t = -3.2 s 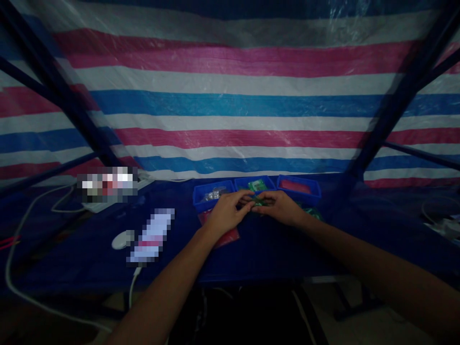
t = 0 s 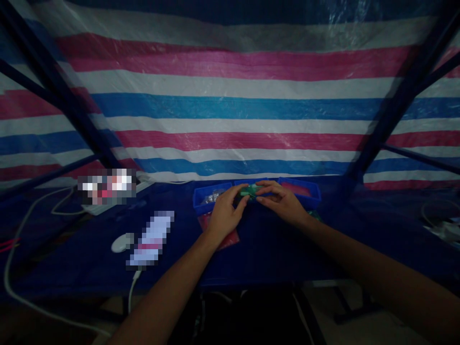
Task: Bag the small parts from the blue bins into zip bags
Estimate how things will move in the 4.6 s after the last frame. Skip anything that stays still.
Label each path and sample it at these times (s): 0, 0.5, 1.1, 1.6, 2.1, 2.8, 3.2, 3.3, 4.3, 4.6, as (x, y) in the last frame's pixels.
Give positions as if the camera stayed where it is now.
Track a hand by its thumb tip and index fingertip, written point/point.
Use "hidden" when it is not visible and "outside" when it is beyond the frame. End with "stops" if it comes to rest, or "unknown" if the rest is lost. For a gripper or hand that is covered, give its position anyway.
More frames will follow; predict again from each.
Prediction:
pile of green zip bags: (313, 215) (313, 215) (313, 215) (313, 215) (313, 215) (313, 215) (292, 212) (286, 212) (257, 219) (257, 219)
left hand: (249, 197)/(251, 185) (254, 203)/(255, 189) (252, 202)/(253, 204) (258, 208)/(257, 192) (247, 197)/(244, 178) (247, 201)/(250, 199) (248, 202)/(251, 201) (248, 202)/(251, 201) (253, 203)/(255, 192) (252, 205)/(254, 193)
right hand: (260, 200)/(258, 195) (263, 193)/(260, 188) (258, 201)/(256, 197) (259, 196)/(261, 195) (263, 192)/(258, 192) (273, 191)/(267, 188) (307, 226)/(285, 213) (303, 230)/(278, 217) (263, 196)/(262, 196) (258, 206)/(258, 198)

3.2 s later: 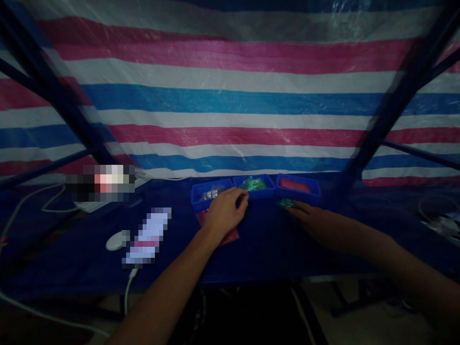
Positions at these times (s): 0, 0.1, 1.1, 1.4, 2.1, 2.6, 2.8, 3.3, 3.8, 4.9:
pile of green zip bags: (292, 208) (286, 208) (257, 214) stops
left hand: (247, 199)/(250, 197) (247, 198)/(250, 197) (252, 199)/(255, 188) (251, 201)/(254, 189) (257, 205)/(260, 193) (252, 208)/(255, 193) (251, 207)/(253, 192) (252, 201)/(253, 188) (251, 197)/(248, 181) (252, 196)/(251, 182)
right hand: (307, 222)/(284, 209) (302, 226)/(278, 214) (263, 192)/(261, 192) (257, 203)/(257, 194) (258, 209)/(256, 196) (260, 204)/(257, 192) (258, 204)/(256, 196) (257, 201)/(258, 203) (258, 195)/(259, 197) (257, 196)/(258, 199)

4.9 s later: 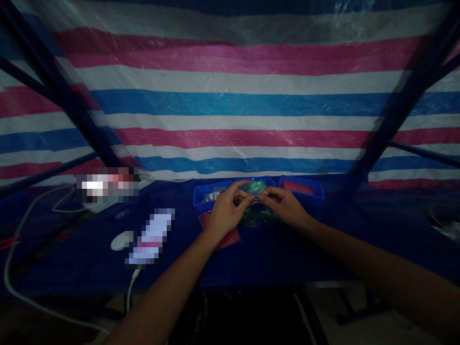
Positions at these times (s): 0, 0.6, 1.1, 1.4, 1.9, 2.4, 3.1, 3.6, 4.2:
small clear zip bag: (257, 196) (258, 195) (255, 195) (255, 195) (253, 188) hidden hidden hidden hidden
small clear zip bag: hidden hidden hidden hidden hidden hidden (253, 207) (257, 202) (254, 197)
left hand: (254, 198)/(253, 184) (255, 199)/(254, 183) (254, 201)/(255, 185) (256, 205)/(257, 192) (241, 195)/(244, 192) (218, 193)/(221, 191) (248, 203)/(257, 201) (255, 205)/(258, 197) (254, 202)/(253, 193)
right hand: (259, 198)/(260, 201) (259, 199)/(261, 200) (259, 200)/(259, 201) (259, 200)/(258, 197) (261, 198)/(258, 192) (253, 229)/(245, 217) (262, 216)/(255, 216) (260, 203)/(259, 197) (258, 204)/(258, 194)

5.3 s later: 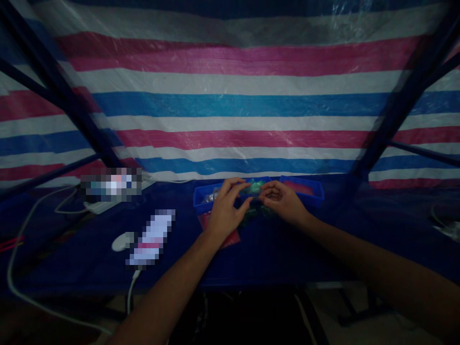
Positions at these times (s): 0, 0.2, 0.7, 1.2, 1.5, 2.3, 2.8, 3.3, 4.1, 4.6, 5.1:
left hand: (251, 198)/(253, 187) (258, 207)/(261, 195) (251, 197)/(254, 194) (253, 199)/(252, 191) (249, 197)/(250, 190) (252, 199)/(251, 187) (252, 198)/(251, 187) (250, 195)/(248, 186) (256, 200)/(255, 190) (255, 200)/(254, 192) (253, 200)/(250, 184)

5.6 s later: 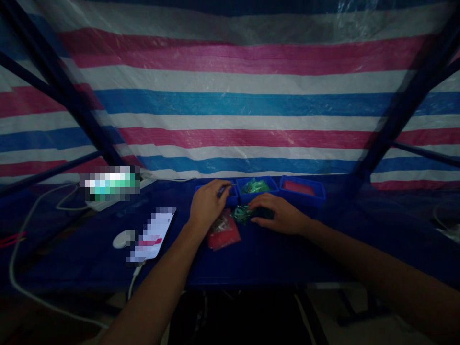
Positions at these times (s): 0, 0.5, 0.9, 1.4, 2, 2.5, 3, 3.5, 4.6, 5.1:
small zip bag with green part: hidden (262, 210) (256, 197) (255, 193) (256, 193) (255, 192) (257, 195) (258, 193) stops
left hand: (230, 189)/(234, 184) (225, 189)/(228, 187) (255, 206)/(257, 185) (254, 203)/(256, 189) (258, 206)/(258, 193) (253, 199)/(254, 187) (254, 199)/(254, 192) (261, 208)/(260, 192) (262, 209)/(262, 192) (251, 197)/(251, 186)
right hand: (254, 223)/(248, 211) (258, 212)/(251, 211) (260, 200)/(259, 196) (259, 204)/(259, 194) (263, 194)/(263, 190) (260, 203)/(261, 191) (259, 202)/(262, 195) (260, 198)/(261, 192) (262, 196)/(262, 192) (263, 196)/(267, 189)

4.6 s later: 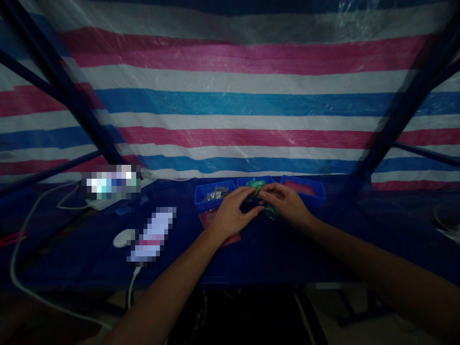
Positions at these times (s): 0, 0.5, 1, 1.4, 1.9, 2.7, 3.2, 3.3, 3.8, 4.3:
small zip bag with green part: (257, 191) (255, 191) (268, 171) (257, 186) (257, 184) (257, 184) (257, 184) (257, 184) hidden hidden
small zip bag with green part: (244, 221) (244, 221) (244, 221) hidden hidden (257, 221) (264, 205) (260, 201) (257, 195) (261, 194)
left hand: (262, 209)/(262, 191) (251, 196)/(251, 185) (250, 198)/(252, 196) (258, 218)/(258, 209) (256, 219)/(257, 211) (245, 199)/(254, 195) (251, 207)/(260, 191) (258, 212)/(260, 190) (254, 202)/(255, 184) (262, 212)/(262, 193)
right hand: (263, 195)/(262, 192) (263, 195)/(267, 188) (268, 189)/(269, 171) (261, 203)/(258, 190) (262, 199)/(259, 190) (255, 232)/(249, 221) (261, 209)/(256, 206) (261, 202)/(260, 198) (260, 201)/(261, 191) (263, 198)/(265, 180)

